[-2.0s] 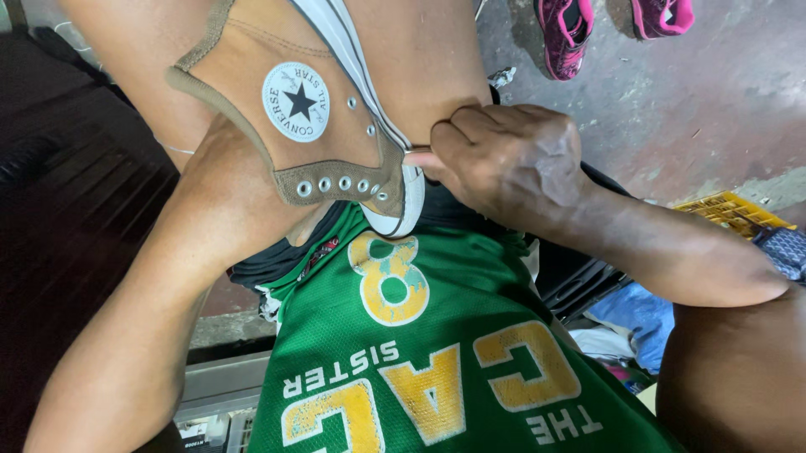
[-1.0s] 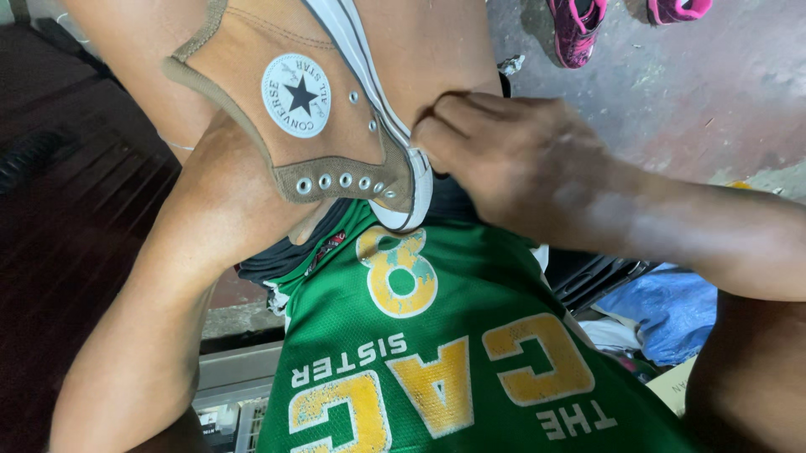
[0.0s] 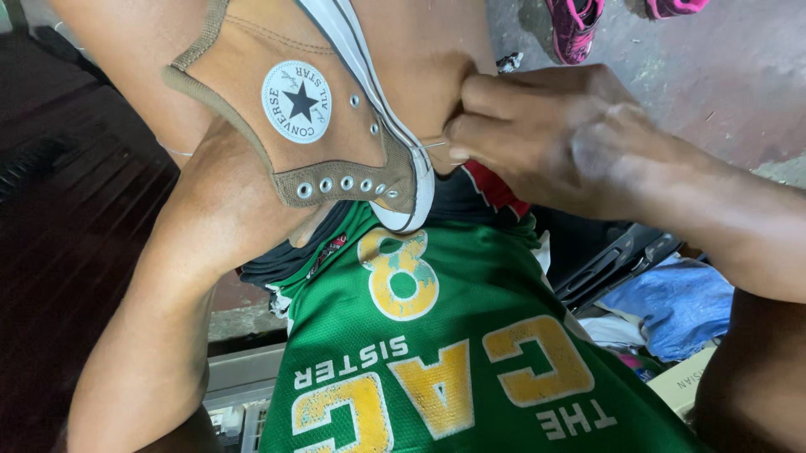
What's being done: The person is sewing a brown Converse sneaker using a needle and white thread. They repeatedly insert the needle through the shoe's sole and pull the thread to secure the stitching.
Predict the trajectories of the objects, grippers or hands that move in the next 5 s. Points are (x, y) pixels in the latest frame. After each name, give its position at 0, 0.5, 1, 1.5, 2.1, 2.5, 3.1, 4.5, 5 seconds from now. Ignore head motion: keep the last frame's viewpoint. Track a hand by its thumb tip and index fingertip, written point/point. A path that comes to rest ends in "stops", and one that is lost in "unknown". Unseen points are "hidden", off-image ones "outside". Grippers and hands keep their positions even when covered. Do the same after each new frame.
brown Converse high-top sneaker: (317, 111) (317, 116) (317, 115) (307, 117) (295, 108) (292, 110) (290, 109) (285, 115) (285, 118)
sewing awl needle with yellow handle: (437, 143) (431, 135) (421, 143) (454, 145) (440, 150) (430, 154) hidden (474, 174) (488, 167)
white sewing thread: (435, 142) (426, 137) (181, 158) (431, 141) (416, 160) (420, 155) (409, 164) (421, 203) (445, 126)
left hand: (344, 166)/(329, 149) (342, 175)/(320, 181) (345, 179)/(331, 136) (306, 226)/(282, 208) (385, 161)/(385, 136) (400, 160)/(396, 140) (384, 185)/(394, 158) (427, 223)/(403, 112) (442, 238)/(380, 87)
right hand: (480, 146)/(464, 137) (462, 149)/(469, 142) (423, 161)/(464, 142) (455, 158)/(492, 136) (429, 198)/(448, 166) (442, 171)/(453, 151) (435, 170)/(436, 157) (440, 181)/(441, 172) unknown

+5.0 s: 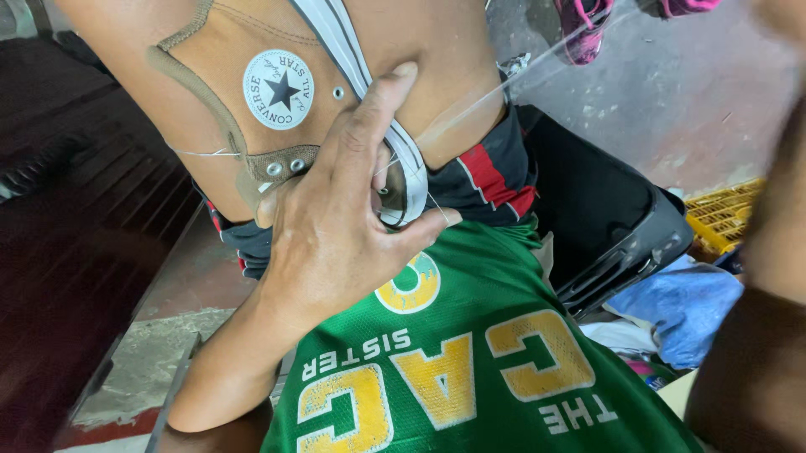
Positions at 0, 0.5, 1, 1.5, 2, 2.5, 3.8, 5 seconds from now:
brown Converse high-top sneaker: (296, 98) (287, 90) (302, 91) (309, 95) (315, 96) (312, 99) (309, 104) (301, 85)
sewing awl needle with yellow handle: (501, 158) (518, 150) (537, 140) (452, 163) (456, 163) hidden (456, 144) (454, 86)
white sewing thread: (460, 111) (433, 130) (465, 145) (430, 159) (438, 140) (436, 145) (429, 151) hidden
left hand: (451, 229)/(395, 65) (457, 208)/(377, 37) (230, 161)/(221, 140) (185, 162)/(150, 202) (261, 181)/(230, 180) (284, 159)/(248, 166) (261, 170)/(240, 154) (326, 161)/(303, 121)

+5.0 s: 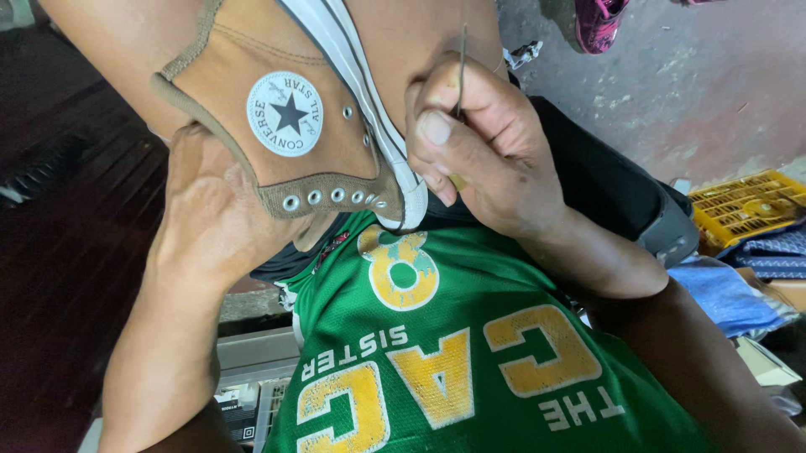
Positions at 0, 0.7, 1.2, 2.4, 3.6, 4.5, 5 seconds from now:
brown Converse high-top sneaker: (309, 120) (258, 86) (338, 135) (319, 149) (314, 152) (323, 177) (316, 169)
sewing awl needle with yellow handle: (460, 113) (423, 50) hidden (444, 186) (435, 161) (422, 192) (436, 180)
white sewing thread: hidden (152, 146) (478, 151) (503, 135) (503, 135) (226, 184) (273, 191)
left hand: (330, 173)/(308, 135) (337, 200)/(316, 146) (378, 213)/(358, 184) (354, 211)/(355, 195) (365, 203)/(373, 178) (293, 247)/(293, 225) (203, 229)/(180, 225)
right hand: (430, 120)/(442, 148) (380, 47)/(400, 86) (612, 103)/(571, 79) (480, 211)/(446, 177) (451, 197)/(425, 170) (456, 197)/(435, 185) (459, 190)/(442, 175)

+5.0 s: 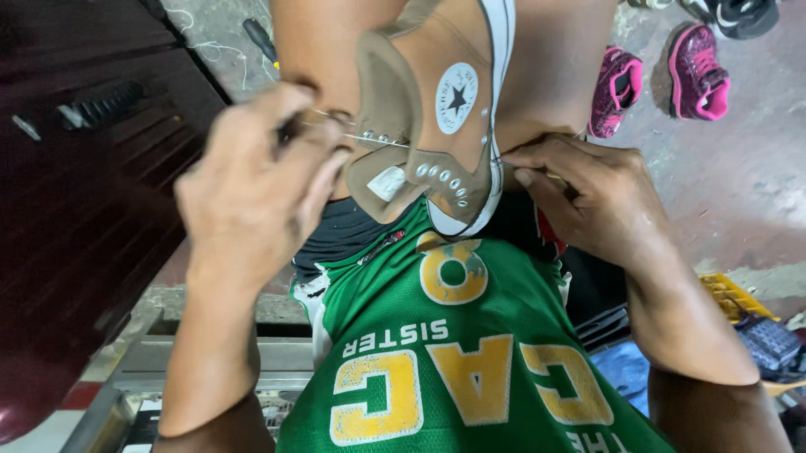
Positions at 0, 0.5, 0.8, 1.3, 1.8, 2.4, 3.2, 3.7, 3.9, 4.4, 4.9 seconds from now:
brown Converse high-top sneaker: (447, 107) (443, 110) (437, 110) (426, 117) (423, 122) (420, 123) (428, 123) (438, 121) (437, 121) (452, 117) (449, 117)
sewing awl needle with yellow handle: (506, 160) (502, 163) (498, 167) (491, 165) (491, 164) hidden hidden (507, 164) (512, 166) (528, 180) (535, 180)
white sewing thread: (365, 138) (380, 141) (289, 121) (553, 144) (562, 134) (562, 139) (556, 138) (313, 120) (376, 136) (505, 169) (515, 169)
left hand: (312, 147)/(301, 134) (355, 151)/(357, 146) (421, 168)/(414, 150) (438, 168)/(427, 124) (439, 174)/(427, 135) (435, 170)/(422, 142) (438, 176)/(431, 131) (445, 175)/(444, 127) (418, 171)/(412, 148) (506, 177)/(502, 159) (486, 190)/(493, 167)
right hand: (523, 173)/(515, 155) (521, 177)/(509, 156) (520, 177)/(509, 159) (515, 183)/(505, 158) (513, 179)/(503, 163) (514, 176)/(506, 168) (524, 182)/(521, 170) (508, 175)/(538, 169) (519, 178)/(542, 171) (547, 192)/(537, 185) (555, 198)/(545, 180)

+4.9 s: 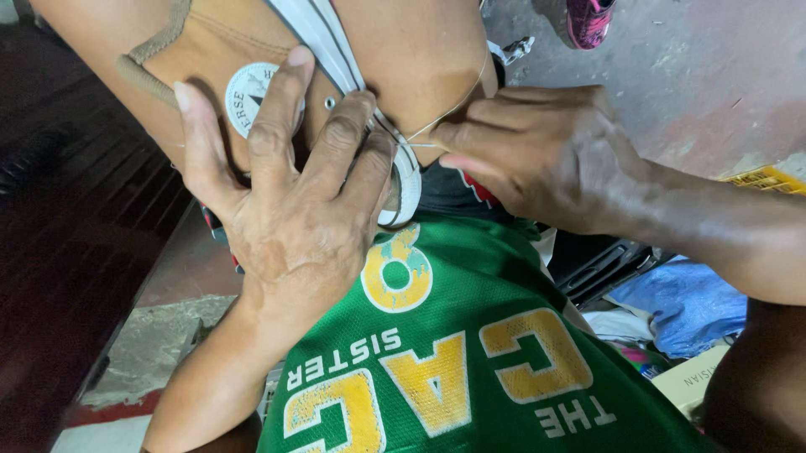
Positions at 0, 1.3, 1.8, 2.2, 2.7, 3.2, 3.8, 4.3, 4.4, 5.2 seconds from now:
sewing awl needle with yellow handle: (431, 146) (460, 146) (502, 135) (508, 145) (453, 152) (442, 148) (501, 100) (475, 122) (470, 126) (431, 159)
white sewing thread: (431, 128) (424, 141) (425, 136) (438, 114) (444, 119) (413, 164) (417, 125) (438, 123) (432, 127) (405, 144)
left hand: (364, 176)/(369, 145) (358, 165)/(359, 139) (391, 174)/(370, 124) (408, 152)/(401, 147) (398, 177)/(398, 144) (365, 173)/(355, 102) (424, 213)/(352, 59) (428, 190)/(344, 41) (426, 192)/(340, 40) (283, 183)/(256, 183)
right hand: (458, 162)/(444, 142) (490, 149)/(481, 132) (505, 143)/(506, 128) (507, 157)/(507, 138) (502, 169)/(466, 135) (436, 144)/(437, 128) (482, 81)/(475, 86) (672, 31)/(674, 18) (580, 94)/(579, 81) (381, 201)/(393, 114)

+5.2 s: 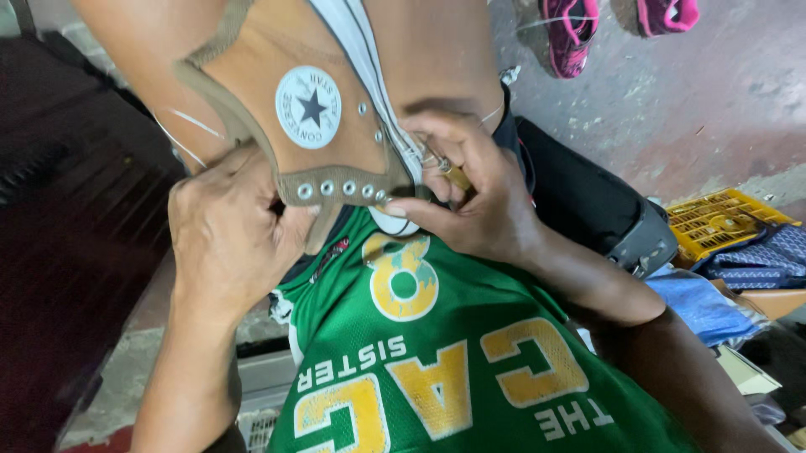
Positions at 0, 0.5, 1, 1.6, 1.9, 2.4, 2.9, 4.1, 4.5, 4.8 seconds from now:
brown Converse high-top sneaker: (326, 113) (327, 119) (328, 119) (324, 121) (327, 121) (327, 116) (331, 122) (309, 144) (301, 149) (305, 150)
sewing awl needle with yellow handle: (448, 169) (438, 166) (449, 164) (462, 162) (518, 119) (490, 108) (456, 101) (415, 176) (400, 185) (397, 184)
white sewing thread: (426, 154) (170, 149) (437, 143) (432, 159) (450, 141) (212, 127) (212, 134) (456, 123) stops
left hand: (310, 188)/(285, 187) (129, 157)/(103, 178) (336, 172)/(302, 147) (224, 180)/(219, 190) (270, 167)/(252, 187) (310, 163)/(291, 171) (336, 165)/(294, 174) (336, 191)/(341, 177) (329, 195)/(334, 181) (332, 197)/(339, 182)
right hand: (398, 208)/(415, 126) (382, 190)/(400, 120) (440, 217)/(437, 99) (447, 173)/(458, 160) (483, 132)/(487, 147) (474, 118)/(475, 143) (424, 110)/(439, 145) (440, 190)/(420, 169) (430, 199)/(406, 176) (434, 201)/(405, 176)

